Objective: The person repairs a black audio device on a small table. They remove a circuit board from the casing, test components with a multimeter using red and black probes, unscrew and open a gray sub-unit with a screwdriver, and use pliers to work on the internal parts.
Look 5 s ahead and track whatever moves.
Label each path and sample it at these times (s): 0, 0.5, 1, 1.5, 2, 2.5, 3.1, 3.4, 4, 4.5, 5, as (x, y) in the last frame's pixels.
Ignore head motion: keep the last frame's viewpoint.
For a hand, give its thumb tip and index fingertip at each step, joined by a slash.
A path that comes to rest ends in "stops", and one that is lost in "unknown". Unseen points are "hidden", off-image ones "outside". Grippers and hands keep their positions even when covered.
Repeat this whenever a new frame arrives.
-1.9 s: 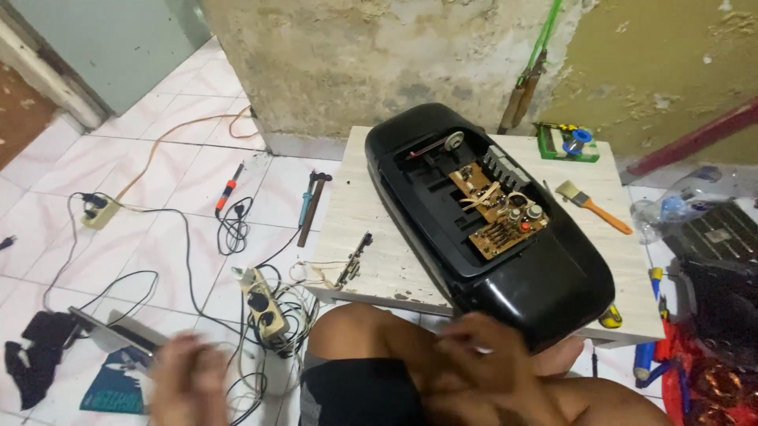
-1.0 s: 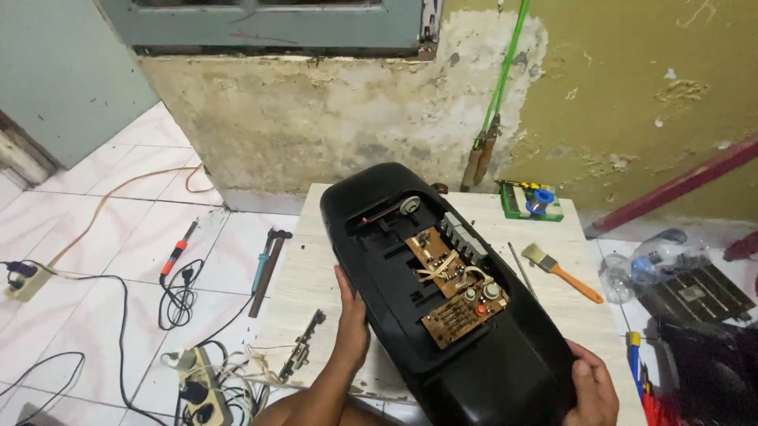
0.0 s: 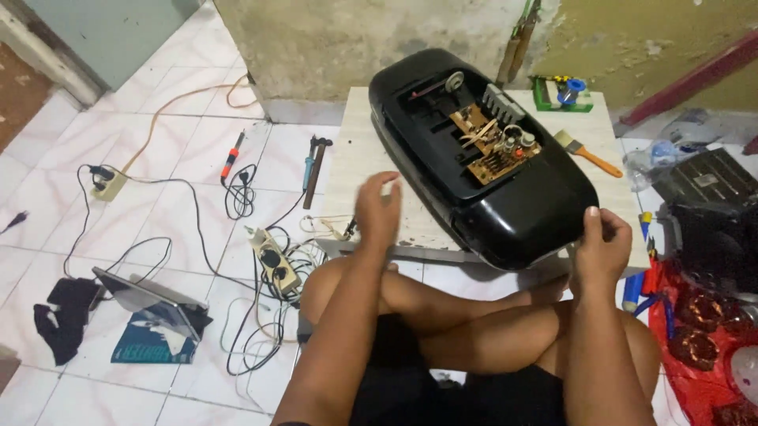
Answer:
black boombox casing: (480, 157) (474, 148) (463, 123) (463, 123) (463, 123) (463, 123) (463, 123) (463, 123) (463, 123) (468, 122) (472, 110)
loose circuit board with white wheel: (352, 226) (350, 152) (460, 120) (467, 115) (474, 109) (479, 123) (480, 121) (480, 117) (469, 102) (444, 83) (418, 83)
left hand: (397, 187)/(397, 179) (348, 168)/(346, 153) (447, 97)/(455, 88) (451, 94)/(463, 64) (465, 114)/(467, 91) (460, 132)/(473, 100) (465, 138)/(466, 98) (464, 136)/(463, 97) (459, 127)/(443, 94) (438, 111)/(414, 81) (408, 106)/(400, 70)
right hand: (589, 207)/(600, 211) (623, 198)/(600, 194) (557, 153)/(559, 136) (510, 172)/(507, 157) (482, 169)/(511, 116) (485, 168)/(496, 140) (483, 170)/(498, 134) (479, 174)/(497, 134) (478, 168)/(522, 118) (477, 213)/(507, 156) (507, 202)/(553, 114)

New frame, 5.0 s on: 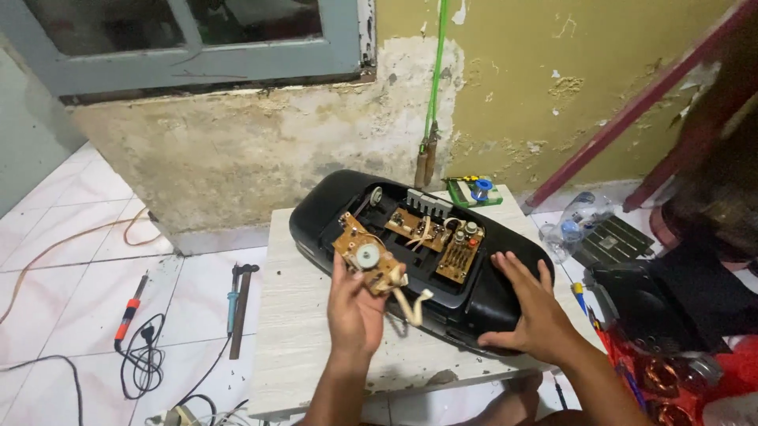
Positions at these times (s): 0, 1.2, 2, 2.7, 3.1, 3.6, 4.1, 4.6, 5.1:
black boombox casing: (420, 258) (433, 259) (423, 256) (406, 246) (404, 239) (396, 238) stops
loose circuit board with white wheel: (367, 253) (291, 250) (294, 249) (266, 244) (379, 218) (420, 229) (425, 228) (427, 253) (423, 244)
left hand: (361, 278)/(346, 238) (294, 254)/(297, 239) (296, 257)/(299, 249) (274, 244)/(262, 233) (372, 230)/(376, 200) (408, 243)/(410, 213) (418, 245)/(412, 212) (428, 278)/(420, 233) (419, 283)/(414, 233)
right hand: (479, 350)/(496, 258) (522, 323)/(557, 289) (534, 307)/(557, 272) (518, 263)/(525, 241) (498, 237)/(513, 211) (426, 274)/(428, 228) (431, 287)/(440, 233) (424, 318)/(436, 261) (428, 306)/(437, 263)

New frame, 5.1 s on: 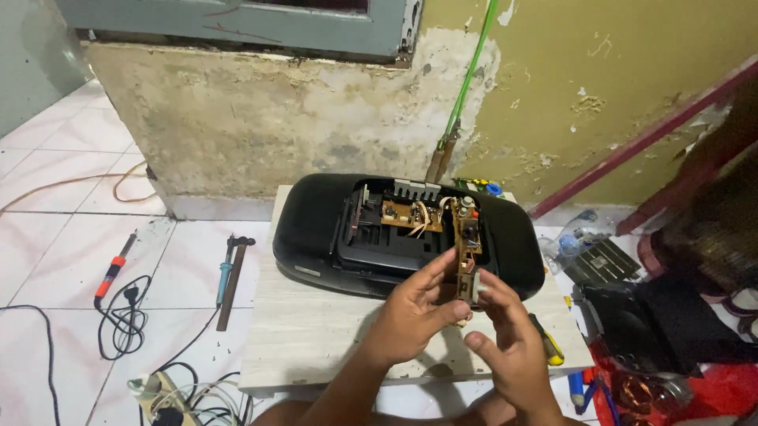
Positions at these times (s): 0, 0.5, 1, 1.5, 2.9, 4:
loose circuit board with white wheel: (467, 266) (470, 269) (448, 268) (465, 278) (413, 251) (387, 301)
gray analog multimeter: hidden hidden hidden hidden outside (602, 284)
left hand: (463, 313)/(458, 253) (463, 315)/(461, 259) (434, 286)/(444, 244) (438, 296)/(452, 257) (414, 274)/(411, 248) (379, 333)/(382, 292)
right hand: (465, 336)/(475, 287) (463, 334)/(478, 278) (459, 335)/(480, 279) (446, 340)/(466, 281) outside (621, 328)/(605, 316)

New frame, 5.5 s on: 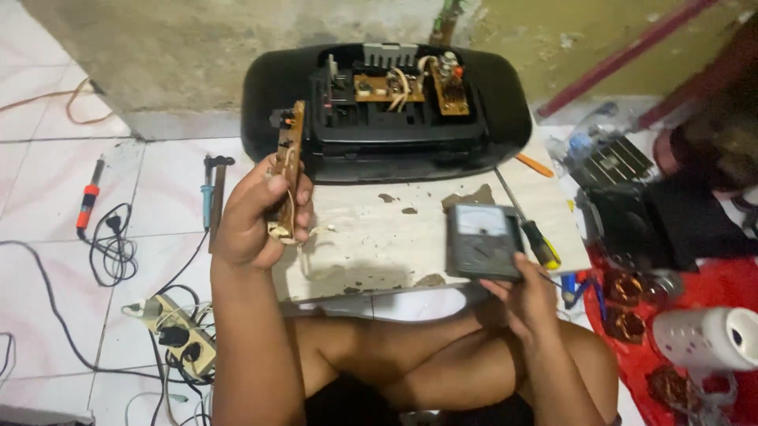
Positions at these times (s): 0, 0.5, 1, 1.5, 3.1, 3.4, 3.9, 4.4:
loose circuit board with white wheel: (288, 169) (390, 213) (400, 213) (397, 217) (405, 234) stops
gray analog multimeter: (484, 240) (455, 228) (460, 228) (462, 242) stops
red test probe: hidden hidden hidden hidden hidden (426, 266) (63, 370) (333, 403)
left hand: (283, 174)/(297, 165) (400, 230)/(386, 207) (410, 230)/(388, 197) (408, 222)/(390, 195) (476, 276)/(486, 246) (434, 266)/(455, 255) (56, 353)/(70, 335) (342, 415)/(348, 335)
right hand: (522, 252)/(522, 261) (488, 241)/(491, 248) (491, 258)/(499, 252) (555, 273)/(534, 263) (642, 309)/(677, 259) (447, 296)/(436, 275) unknown

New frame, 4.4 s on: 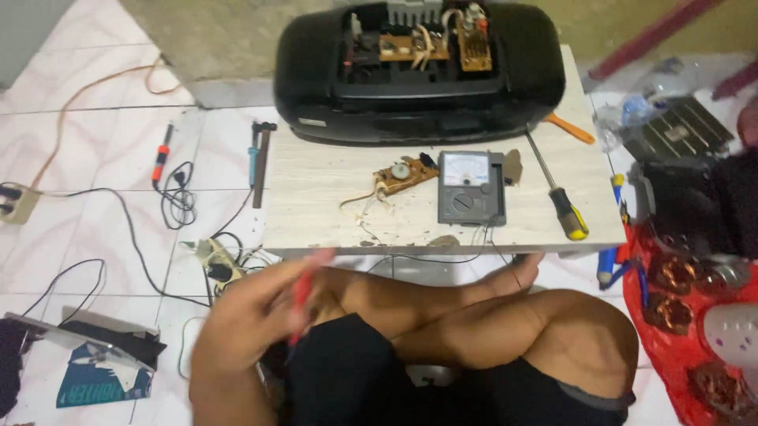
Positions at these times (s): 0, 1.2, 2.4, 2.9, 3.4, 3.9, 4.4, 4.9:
loose circuit board with white wheel: (405, 174) (391, 160) (446, 191) (444, 169) (407, 180) (397, 178) stops
gray analog multimeter: (471, 187) (469, 168) (481, 172) stops
red test probe: (301, 302) (361, 165) (288, 145) (387, 168) (364, 169) (356, 166) (356, 174) (371, 176)
black test probe: hidden (467, 198) hidden hidden hidden (451, 215) (431, 202) (421, 204)
left hand: (307, 312)/(321, 248) (377, 172)/(373, 152) (292, 157)/(292, 149) (413, 182)/(399, 155) (382, 176)/(369, 151) (367, 170)/(359, 145) (370, 167)/(375, 157) (387, 170)/(388, 164)

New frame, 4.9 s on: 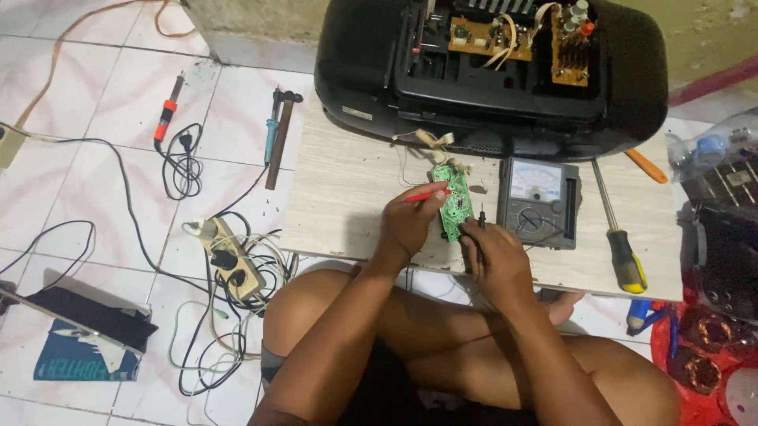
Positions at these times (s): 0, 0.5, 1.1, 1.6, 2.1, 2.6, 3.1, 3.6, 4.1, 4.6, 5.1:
red test probe: (424, 195) (427, 200) (443, 205) (442, 210) (439, 208) (442, 212) (415, 215) (412, 211) (405, 206) (387, 199) (357, 181)
black test probe: (480, 240) (493, 242) (501, 238) (488, 241) (499, 246) (488, 243) (467, 247) (462, 249) (459, 238) (445, 222) (389, 219)
left hand: (445, 193)/(445, 183) (448, 198)/(448, 188) (462, 209)/(461, 200) (461, 208)/(462, 205) (457, 203)/(457, 202) (465, 209)/(458, 205) (456, 212)/(441, 205) (454, 212)/(438, 203) (445, 201)/(432, 194) (429, 189)/(415, 184) (385, 185)/(372, 172)
right hand: (467, 237)/(464, 224) (485, 238)/(485, 227) (490, 236)/(492, 223) (479, 241)/(479, 225) (491, 245)/(491, 224) (488, 246)/(486, 225) (509, 251)/(532, 217) (532, 215)/(591, 175) (577, 217)/(597, 198) (570, 226)/(593, 196) (570, 230)/(577, 220)

